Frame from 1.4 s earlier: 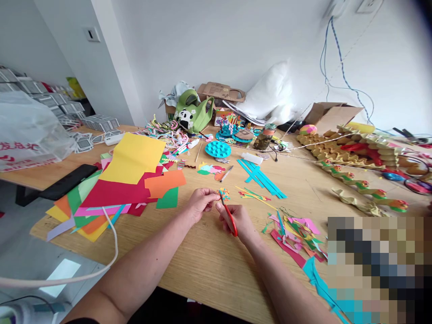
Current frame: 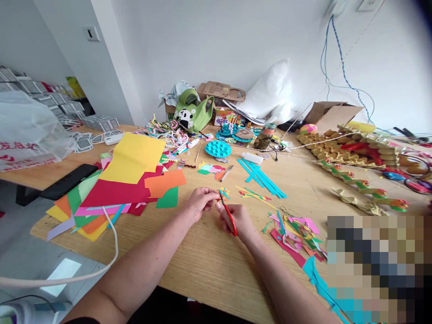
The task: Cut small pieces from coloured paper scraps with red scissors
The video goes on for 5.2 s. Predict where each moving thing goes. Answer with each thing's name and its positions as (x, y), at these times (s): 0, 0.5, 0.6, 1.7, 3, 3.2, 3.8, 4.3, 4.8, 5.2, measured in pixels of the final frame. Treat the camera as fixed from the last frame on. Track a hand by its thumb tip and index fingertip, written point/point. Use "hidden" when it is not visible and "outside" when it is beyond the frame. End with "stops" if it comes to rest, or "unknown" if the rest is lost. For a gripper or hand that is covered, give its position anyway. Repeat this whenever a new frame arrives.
red-handled scissors: (229, 214) (231, 214) (231, 214) (238, 208) (242, 206) (242, 206) (232, 213) stops
left hand: (221, 196)/(218, 198) (221, 197)/(219, 199) (221, 197)/(218, 199) (226, 206)/(222, 206) (228, 204)/(223, 205) (227, 202)/(223, 204) (222, 195)/(219, 196) stops
right hand: (213, 203)/(222, 221) (214, 203)/(221, 221) (214, 203)/(221, 221) (223, 202)/(227, 197) (225, 199)/(229, 197) (225, 200)/(228, 197) (215, 204)/(222, 218) stops

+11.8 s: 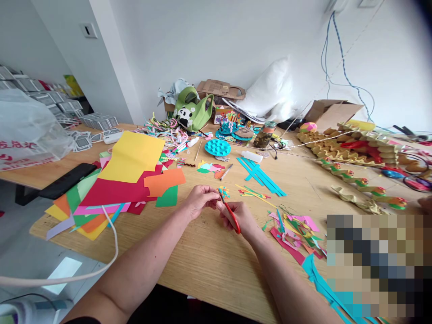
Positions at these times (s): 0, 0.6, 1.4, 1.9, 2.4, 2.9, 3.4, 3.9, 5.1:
red-handled scissors: (231, 213) (231, 213) (231, 213) (247, 199) (253, 199) (251, 199) (246, 205) (242, 204) (231, 212)
small orange paper scrap: hidden hidden hidden (228, 215) (228, 215) (228, 212) (229, 197) (227, 199) (222, 195)
left hand: (222, 196)/(220, 197) (221, 197)/(220, 198) (220, 194)/(218, 195) (200, 198)/(200, 201) (198, 192)/(200, 195) (224, 213)/(229, 217) (228, 198)/(225, 200) (225, 195)/(222, 198) (222, 192)/(221, 194)
right hand: (213, 203)/(223, 219) (213, 204)/(223, 220) (213, 204)/(223, 219) (236, 190)/(235, 203) (244, 187)/(240, 199) (244, 187)/(239, 199) (229, 196)/(232, 191) (226, 196)/(229, 196) (215, 202)/(221, 219)

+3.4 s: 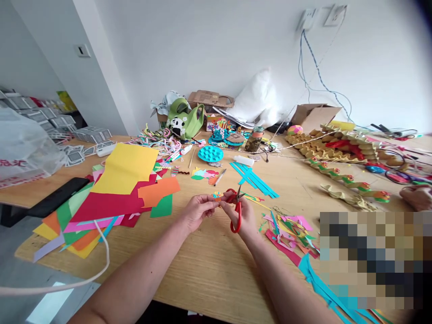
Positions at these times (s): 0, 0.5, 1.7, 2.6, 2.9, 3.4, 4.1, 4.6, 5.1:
red-handled scissors: (238, 210) (234, 209) (225, 217) stops
left hand: (220, 203)/(218, 206) (217, 201)/(215, 204) (214, 198)/(214, 200) (214, 198)/(214, 201) (215, 199)/(214, 203) stops
right hand: (221, 202)/(224, 197) (219, 202)/(222, 201) (208, 208)/(216, 225) stops

